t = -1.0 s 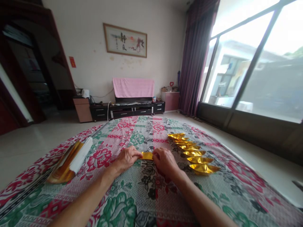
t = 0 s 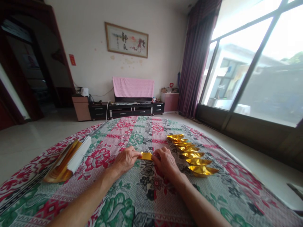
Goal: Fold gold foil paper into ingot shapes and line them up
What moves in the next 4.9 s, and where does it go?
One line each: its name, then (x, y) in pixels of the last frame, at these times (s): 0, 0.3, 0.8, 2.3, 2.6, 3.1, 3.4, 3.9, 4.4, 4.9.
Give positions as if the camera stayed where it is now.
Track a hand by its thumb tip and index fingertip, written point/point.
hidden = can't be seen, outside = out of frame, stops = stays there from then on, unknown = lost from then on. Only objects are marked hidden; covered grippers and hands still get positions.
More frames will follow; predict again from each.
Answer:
left hand: (139, 155)/(142, 157) (138, 155)/(142, 157) (137, 155)/(142, 156) (138, 155)/(142, 156) (138, 155)/(142, 156) (137, 155)/(142, 156) (136, 155)/(141, 155) (136, 154)/(140, 153) (133, 152)/(138, 151) (139, 159)/(144, 157)
right hand: (154, 157)/(155, 156) (156, 156)/(154, 158) (163, 153)/(157, 151) (154, 162)/(146, 162) (151, 163)/(144, 162) (149, 164)/(143, 161) stops

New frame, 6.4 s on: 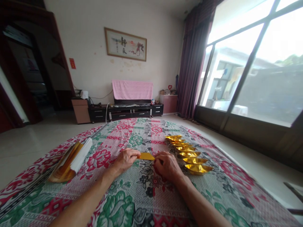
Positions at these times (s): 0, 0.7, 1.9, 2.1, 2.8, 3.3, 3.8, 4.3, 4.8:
left hand: (135, 156)/(141, 157) (140, 157)/(144, 154) (142, 157)/(146, 154) (141, 155)/(145, 153) (142, 154)/(144, 154) (137, 154)/(142, 150) stops
right hand: (159, 160)/(155, 163) (156, 155)/(152, 155) (149, 152)/(148, 150) (150, 153)/(148, 150) (153, 156)/(146, 156) (153, 156)/(147, 153) (152, 153)/(147, 150) stops

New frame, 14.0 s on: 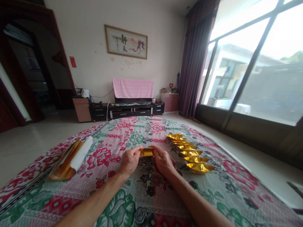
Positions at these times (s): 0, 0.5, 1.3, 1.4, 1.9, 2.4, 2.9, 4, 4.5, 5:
right hand: (154, 150)/(150, 147) (154, 150)/(149, 147) (155, 150)/(150, 146) (155, 150)/(150, 146) (153, 151)/(148, 148) (153, 151)/(148, 149) (152, 151)/(147, 149) (152, 154)/(149, 148) (153, 155)/(150, 148) (155, 157)/(150, 148)

